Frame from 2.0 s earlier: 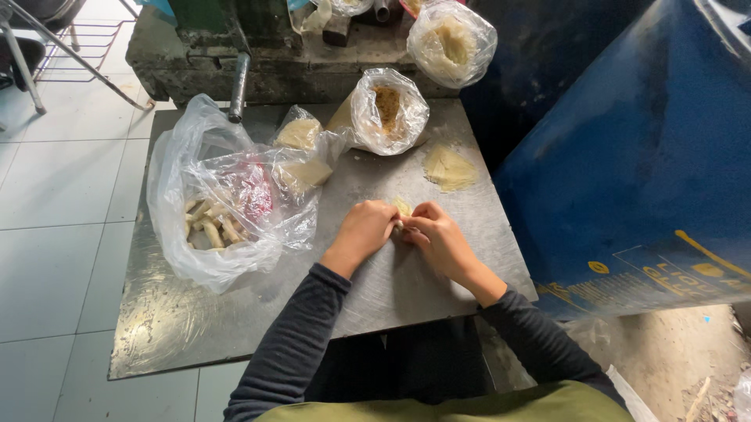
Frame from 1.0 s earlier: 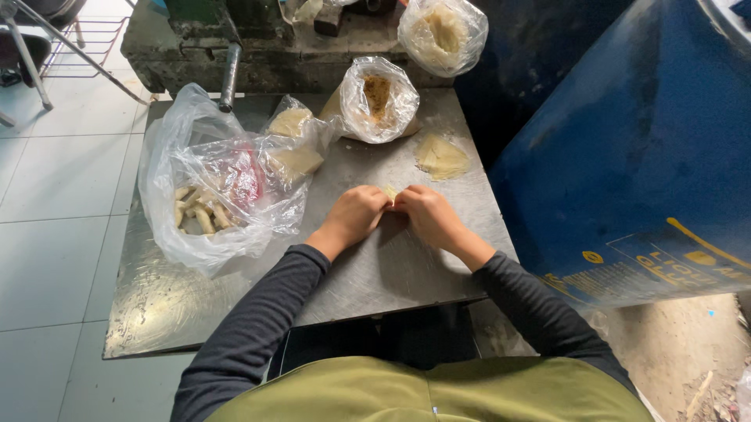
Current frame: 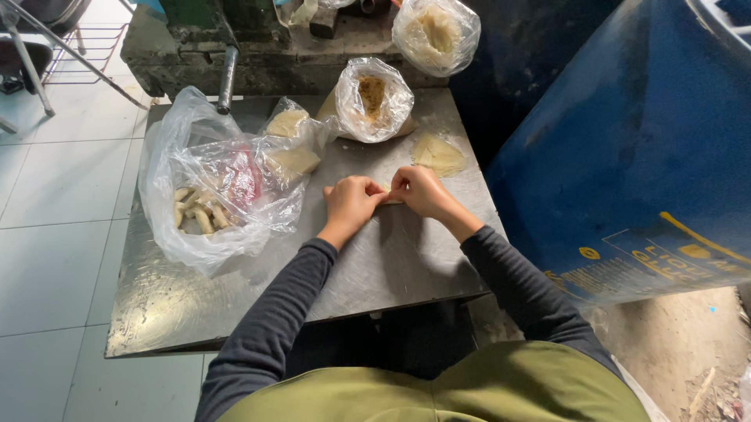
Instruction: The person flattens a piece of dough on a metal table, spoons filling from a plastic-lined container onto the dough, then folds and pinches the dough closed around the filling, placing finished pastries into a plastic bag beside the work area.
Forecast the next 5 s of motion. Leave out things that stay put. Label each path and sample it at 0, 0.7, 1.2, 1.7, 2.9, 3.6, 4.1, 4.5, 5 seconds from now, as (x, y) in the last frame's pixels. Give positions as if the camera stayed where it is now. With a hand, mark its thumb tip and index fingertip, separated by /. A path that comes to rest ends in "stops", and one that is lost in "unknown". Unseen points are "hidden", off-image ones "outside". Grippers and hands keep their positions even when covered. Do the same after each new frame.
pale dough wrapper: (390, 197) (388, 191) (389, 186) (186, 166) hidden hidden hidden hidden hidden
pale dough wrapper: (438, 154) (438, 154) (438, 154) (438, 154) (429, 152) (458, 146) (437, 145) (380, 194) (401, 194)
left hand: (384, 195)/(379, 194) (372, 178)/(360, 174) (394, 187)/(385, 176) (185, 178)/(180, 177) (370, 150)/(375, 133) (432, 175)/(431, 172) (400, 160)/(404, 158) (369, 187)/(372, 196) (392, 200)/(379, 190)
right hand: (392, 195)/(399, 191) (394, 180)/(401, 177) (421, 142)/(427, 141) (430, 145)/(432, 141) (435, 179)/(440, 172) (470, 132)/(466, 132) (448, 135)/(446, 135) (383, 198)/(387, 192) (391, 132)/(388, 122)

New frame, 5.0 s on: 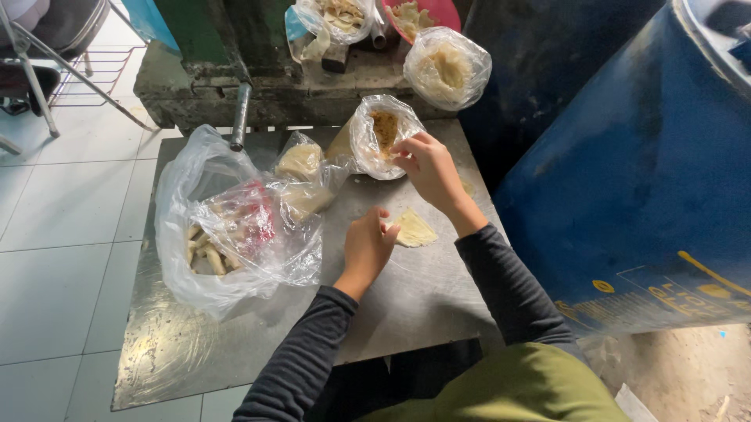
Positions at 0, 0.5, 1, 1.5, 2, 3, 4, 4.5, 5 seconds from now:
small metal spoon: hidden (385, 128) (397, 133) (404, 139) (433, 204) (450, 209) hidden hidden hidden
left hand: (397, 227)/(384, 217) (404, 230)/(396, 218) (401, 227)/(394, 215) (401, 221)/(392, 214) (398, 229)/(392, 218) (403, 228)/(402, 218) (413, 233)/(407, 233) (410, 239)/(403, 237) (404, 236)/(402, 238)
right hand: (397, 160)/(394, 150) (388, 125)/(386, 121) (413, 112)/(410, 116) (425, 114)/(418, 118) (462, 187)/(454, 191) (480, 211)/(473, 208) (438, 231)/(446, 225) (424, 240)/(423, 225) (426, 234)/(419, 225)

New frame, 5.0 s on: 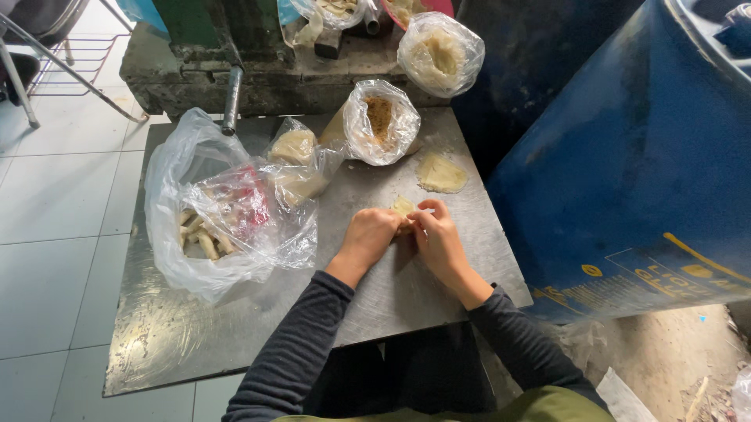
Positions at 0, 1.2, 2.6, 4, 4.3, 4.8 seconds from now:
pale dough wrapper: (404, 213) (394, 207) (395, 206) (174, 210) hidden hidden
left hand: (396, 228)/(394, 229) (395, 216)/(391, 213) (393, 209)/(388, 205) (164, 210)/(164, 222) (176, 216)/(157, 215) (402, 185)/(411, 177)
right hand: (418, 225)/(411, 216) (402, 211)/(407, 207) (403, 205)/(405, 200) (432, 151)/(436, 152) (437, 155)/(442, 150) (428, 179)/(429, 173)

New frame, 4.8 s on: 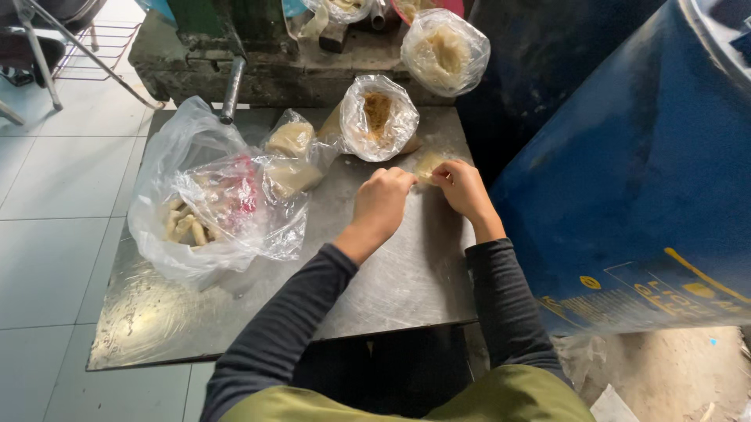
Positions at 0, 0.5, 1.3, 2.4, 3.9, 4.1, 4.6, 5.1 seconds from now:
pale dough wrapper: (429, 168) (430, 175) (405, 221) (412, 227) stops
small metal spoon: hidden hidden hidden (382, 127) (417, 235) (428, 242) (393, 138) hidden
left hand: (406, 185)/(415, 177) (428, 175)/(423, 172) (389, 216)/(383, 217) (401, 232)/(393, 223) (389, 222)/(382, 209) (391, 220)/(389, 209) (396, 224)/(401, 211) (406, 230)/(401, 224)
right hand: (434, 179)/(435, 174) (431, 184)/(437, 178) (405, 207)/(409, 198) (385, 125)/(383, 119) (431, 250)/(428, 241) (439, 255)/(435, 245) (401, 134)/(405, 109) (431, 228)/(439, 224)

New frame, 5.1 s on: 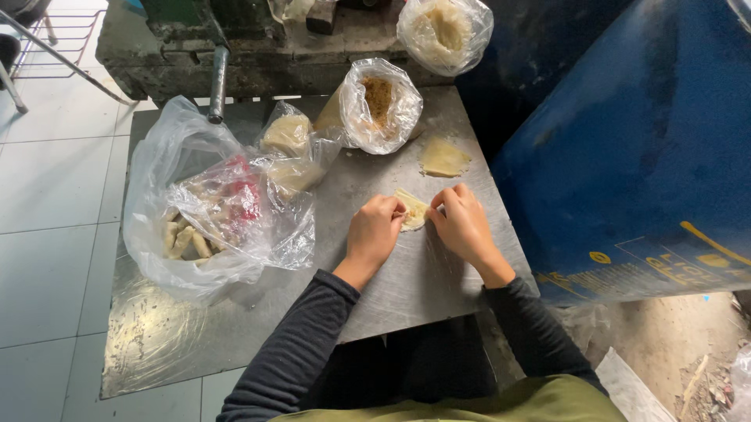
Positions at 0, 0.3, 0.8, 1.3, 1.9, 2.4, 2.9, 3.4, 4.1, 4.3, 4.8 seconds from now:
pale dough wrapper: (410, 211) (410, 209) (406, 209) (403, 200) (395, 191) (392, 191) (393, 189) (392, 190) (194, 98) hidden hidden
left hand: (404, 216)/(400, 210) (405, 224)/(399, 218) (401, 226)/(398, 217) (400, 213)/(395, 210) (390, 205)/(389, 202) (391, 200)/(387, 199) (395, 195)/(389, 189) (389, 187)/(376, 182) (198, 110)/(198, 116) (199, 148)/(178, 141) (252, 174)/(228, 165)
right hand: (430, 211)/(437, 206) (425, 212)/(432, 202) (420, 214)/(425, 204) (411, 216)/(407, 212) (408, 209)/(405, 203) (402, 197)/(403, 195) (403, 191)/(405, 187) (394, 184)/(400, 181) (441, 132)/(441, 129) (435, 138)/(437, 133) (430, 154)/(432, 150)

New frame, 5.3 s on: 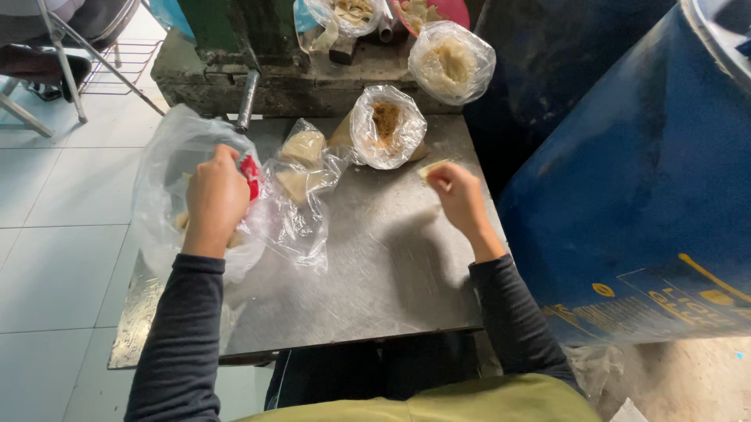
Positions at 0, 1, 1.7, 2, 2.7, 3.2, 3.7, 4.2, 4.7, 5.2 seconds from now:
pale dough wrapper: (433, 170) (417, 221) (415, 222) (407, 228) (410, 242) stops
small metal spoon: hidden hidden hidden hidden hidden hidden hidden (405, 155) (389, 135) (408, 134)
white plastic bag with red print: (197, 193) (215, 208) stops
left hand: (232, 169)/(233, 154) (403, 236)/(387, 229) (406, 234)/(395, 233) (396, 240)/(389, 227) (394, 241)/(380, 228) (390, 244)/(381, 231) (394, 241)/(385, 231) (393, 241)/(386, 230) (402, 245)/(388, 229) (398, 246)/(385, 227)
right hand: (429, 178)/(429, 175) (496, 129)/(483, 120) (465, 89)/(450, 65) (465, 94)/(450, 79) (479, 91)/(464, 73) (442, 244)/(408, 231) (447, 247)/(413, 229) (414, 165)/(412, 149) (388, 131)/(385, 122) (430, 118)/(422, 119)

